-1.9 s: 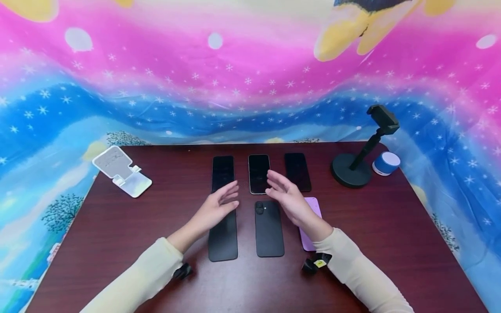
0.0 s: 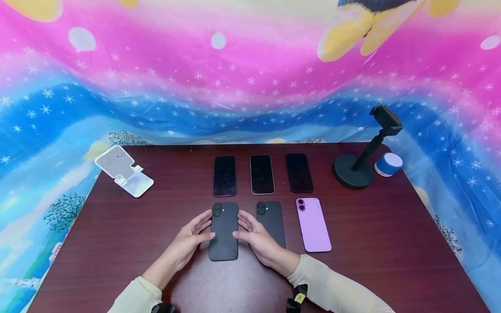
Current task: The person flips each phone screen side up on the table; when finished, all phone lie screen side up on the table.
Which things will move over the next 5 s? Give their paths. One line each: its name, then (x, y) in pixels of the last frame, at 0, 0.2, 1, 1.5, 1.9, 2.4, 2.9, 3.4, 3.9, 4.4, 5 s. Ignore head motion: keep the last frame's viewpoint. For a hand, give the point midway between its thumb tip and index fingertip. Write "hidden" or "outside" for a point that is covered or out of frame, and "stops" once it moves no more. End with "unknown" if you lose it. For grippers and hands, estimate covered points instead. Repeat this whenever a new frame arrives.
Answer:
dark gray smartphone: (224, 231) (224, 231) (225, 230) (225, 231) (224, 227) (227, 224) (231, 225) (229, 224) (227, 224) stops
left hand: (210, 222) (208, 222) (213, 221) (214, 223) (213, 220) (211, 215) (217, 215) (221, 216) (221, 214) (220, 214) (215, 214)

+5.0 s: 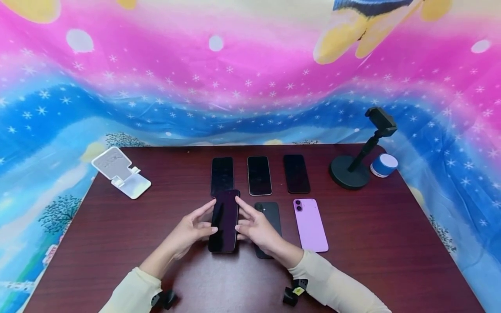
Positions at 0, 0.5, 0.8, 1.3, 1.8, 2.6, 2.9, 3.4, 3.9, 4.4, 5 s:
right hand: (231, 212) (231, 215) (229, 218) (227, 220) (224, 223) (223, 224) (223, 224) (223, 221) (224, 220) (225, 219) (229, 218)

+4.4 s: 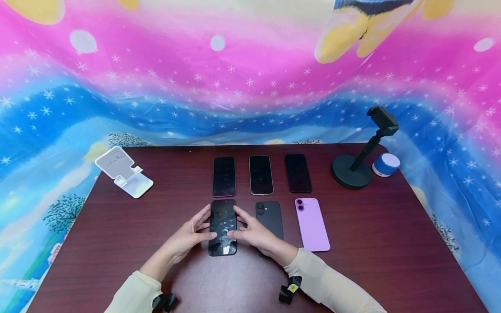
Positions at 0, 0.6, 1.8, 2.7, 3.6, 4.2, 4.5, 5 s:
left hand: (210, 219) (209, 216) (244, 215) (256, 221) (258, 222) (256, 215) stops
right hand: (227, 218) (230, 217) (266, 207) (275, 215) (275, 216) (277, 212) (276, 212) (271, 213)

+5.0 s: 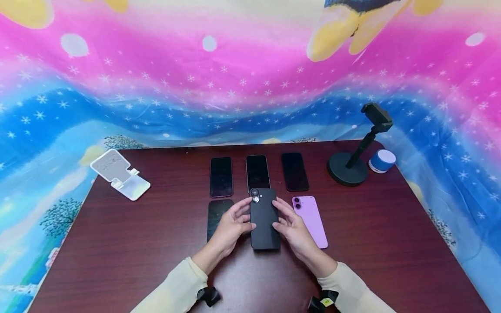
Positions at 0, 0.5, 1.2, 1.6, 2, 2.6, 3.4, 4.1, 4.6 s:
left hand: (250, 212) (255, 208) (263, 214) (265, 219) (261, 213) (259, 213) (258, 216) stops
right hand: (268, 212) (258, 213) (263, 207) (267, 207) (271, 206) (272, 206) (271, 213) (271, 216) (270, 217)

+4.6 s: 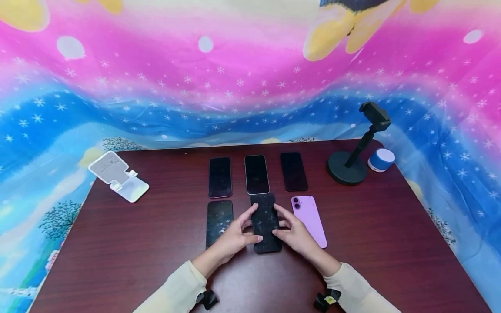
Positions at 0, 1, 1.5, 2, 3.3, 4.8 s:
left hand: (256, 220) (257, 219) (256, 219) (256, 221) (256, 221) (298, 217)
right hand: (269, 218) (266, 216) (265, 218) (265, 219) (267, 219) (307, 206)

